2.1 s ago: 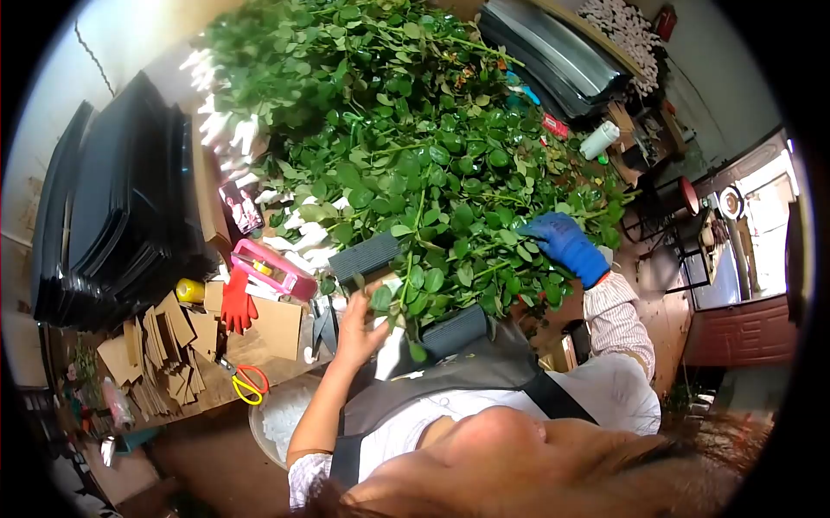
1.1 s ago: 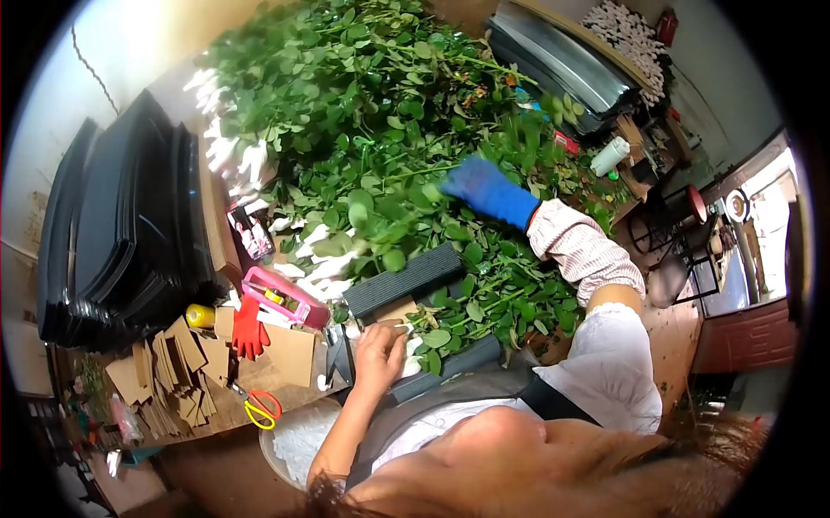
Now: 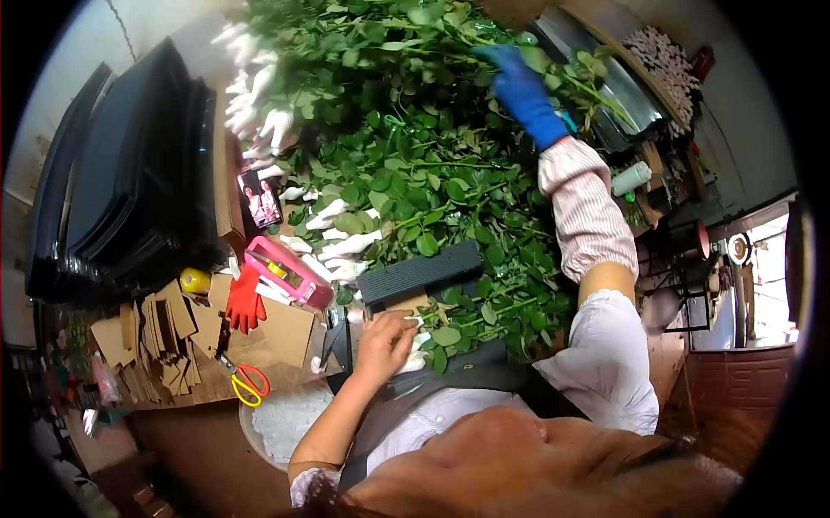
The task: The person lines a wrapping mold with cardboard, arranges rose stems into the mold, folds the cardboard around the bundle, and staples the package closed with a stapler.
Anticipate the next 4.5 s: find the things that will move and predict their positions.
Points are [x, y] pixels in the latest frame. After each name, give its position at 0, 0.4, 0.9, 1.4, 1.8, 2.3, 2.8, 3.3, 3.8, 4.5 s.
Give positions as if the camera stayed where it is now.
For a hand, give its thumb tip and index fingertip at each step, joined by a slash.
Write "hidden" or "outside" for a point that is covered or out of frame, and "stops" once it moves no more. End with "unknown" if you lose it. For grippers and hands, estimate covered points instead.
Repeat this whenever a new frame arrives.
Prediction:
leafy rose stem: [434, 49] [469, 171] [501, 302] [499, 299] hidden hidden hidden hidden hidden hidden
leafy rose stem: hidden hidden hidden hidden [541, 216] [520, 280] hidden hidden hidden hidden
leafy rose stem: hidden hidden hidden hidden hidden hidden [396, 113] [356, 125] [494, 273] [472, 281]
white net bud sleeve: hidden hidden hidden hidden hidden hidden [289, 117] [197, 139] [389, 301] [399, 285]
left hand: [413, 331]/[412, 325] [413, 332]/[412, 325] [411, 330]/[389, 294] [416, 331]/[413, 306] [413, 329]/[406, 302] [416, 329]/[406, 302] [418, 331]/[407, 303] [417, 330]/[405, 302] [415, 324]/[401, 307] [403, 308]/[389, 303]
right hand: [499, 72]/[475, 48] [599, 170]/[592, 147] [581, 247]/[580, 225] [575, 254]/[567, 231] [561, 194]/[554, 169] [599, 211]/[594, 206] [458, 147]/[449, 134] [494, 158]/[485, 131] [597, 251]/[587, 222] [441, 297]/[446, 283]

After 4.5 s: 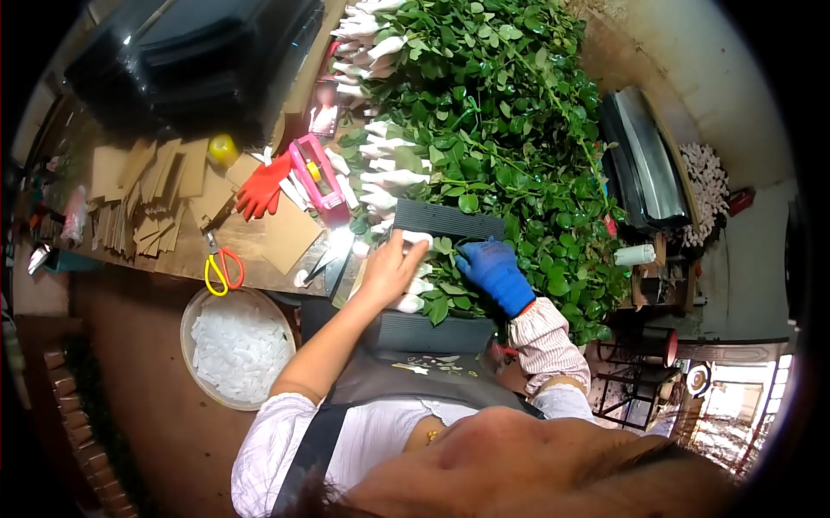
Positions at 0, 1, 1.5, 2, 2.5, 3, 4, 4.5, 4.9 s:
white net bud sleeve: [415, 238] [354, 245] hidden hidden hidden hidden hidden hidden hidden
white net bud sleeve: [407, 303] [407, 303] [407, 303] [407, 303] [407, 303] [407, 303] [402, 300] [275, 335] hidden
white net bud sleeve: hidden hidden [404, 253] [395, 253] [365, 296] [351, 290] [361, 334] hidden hidden
left hand: [425, 247]/[411, 240] [364, 235]/[362, 241] [392, 249]/[388, 255] [405, 245]/[402, 248] [378, 258]/[370, 260] [352, 240]/[347, 257] [402, 297]/[389, 304] [273, 336]/[258, 333] [409, 311]/[399, 252]
right hand: [455, 259]/[462, 251] [449, 264]/[455, 252] [449, 264]/[456, 255] [449, 263]/[457, 255] [442, 275]/[457, 257] [444, 275]/[452, 254] [435, 310]/[445, 301] [439, 305]/[438, 302] [433, 307]/[432, 296]

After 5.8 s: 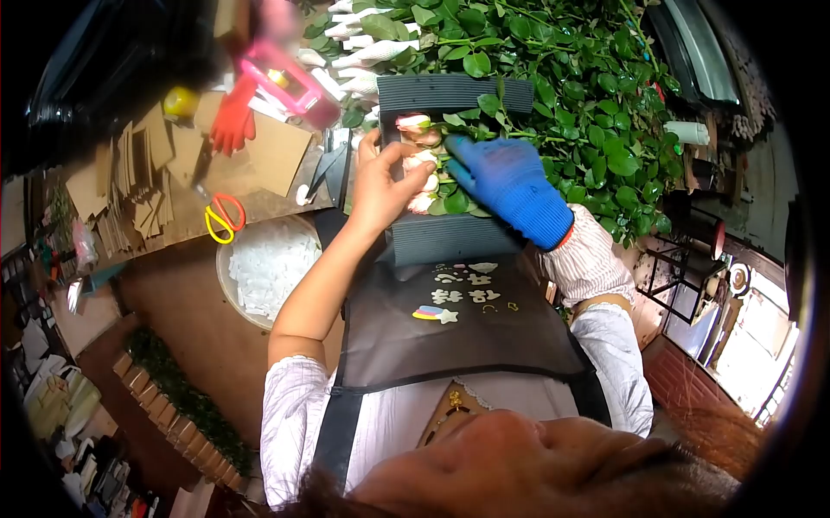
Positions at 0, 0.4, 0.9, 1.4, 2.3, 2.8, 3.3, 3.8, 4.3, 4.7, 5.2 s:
black corrugated wrapping sheet: [456, 168] [456, 168] [456, 168] [456, 168] [456, 168] [456, 168] [456, 168] [456, 168] [474, 167] [454, 143] [452, 155]
brown cardboard piece: [279, 155] [279, 155] [279, 155] [279, 155] [275, 146] [327, 151] [459, 181] [438, 167] [442, 148] [444, 135] [424, 130]
left hand: [430, 168]/[415, 156] [427, 169]/[396, 134] [441, 155]/[423, 134] [436, 154]/[421, 144] [298, 157]/[269, 144] [353, 182]/[284, 153] [349, 170]/[348, 161] [438, 202]/[440, 126] [431, 168]/[425, 134] [430, 145]/[427, 130] [431, 196]/[443, 175]
right hand: [454, 165]/[462, 150] [443, 149]/[445, 134] [466, 151]/[454, 124] [458, 154]/[434, 124] [490, 184]/[479, 150] [449, 209]/[438, 167] [484, 162]/[488, 181] [469, 169]/[484, 171] [499, 252]/[516, 202] [465, 155]/[475, 137] [458, 87]/[456, 62]

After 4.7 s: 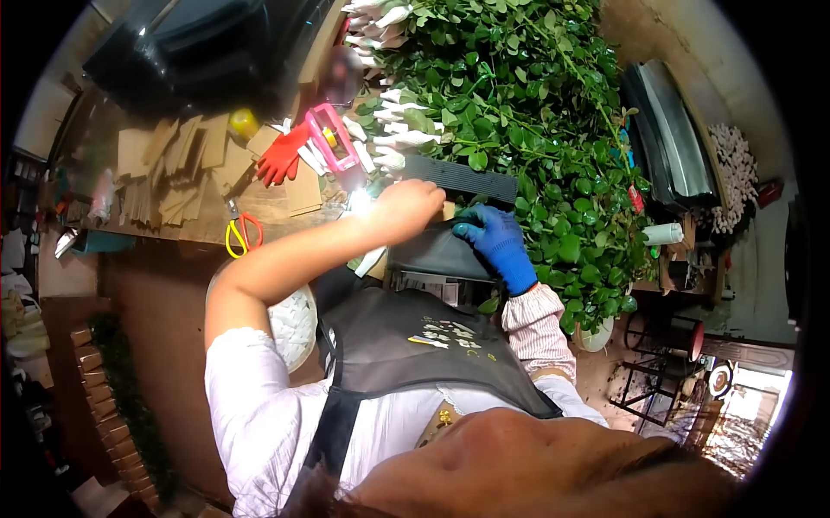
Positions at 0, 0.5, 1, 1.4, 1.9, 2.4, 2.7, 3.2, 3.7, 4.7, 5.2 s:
black corrugated wrapping sheet: [451, 220] [447, 226] [446, 229] [439, 231] [442, 232] [441, 233] [435, 232] [432, 230] [432, 231] [458, 234] [455, 234]
black metal stapler: [355, 207] [355, 207] [355, 207] [353, 215] [380, 242] [364, 238] [350, 262] [359, 245] [376, 200] [522, 253] [540, 255]
left hand: [433, 216]/[433, 205] [425, 256]/[438, 240] [422, 247]/[423, 241] [357, 243]/[339, 208] [371, 266]/[380, 236] [355, 264]/[351, 241] [340, 262]/[344, 254] [349, 255]/[351, 249] [364, 191]/[368, 185] [458, 263]/[483, 205] [467, 269]/[487, 228]
right hand: [458, 231]/[468, 219] [461, 173]/[464, 154] [454, 242]/[440, 222] [457, 254]/[439, 227] [459, 255]/[441, 227] [456, 254]/[441, 228] [461, 253]/[442, 228] [465, 250]/[441, 225] [461, 251]/[440, 225] [503, 280]/[523, 249] [521, 282]/[534, 255]

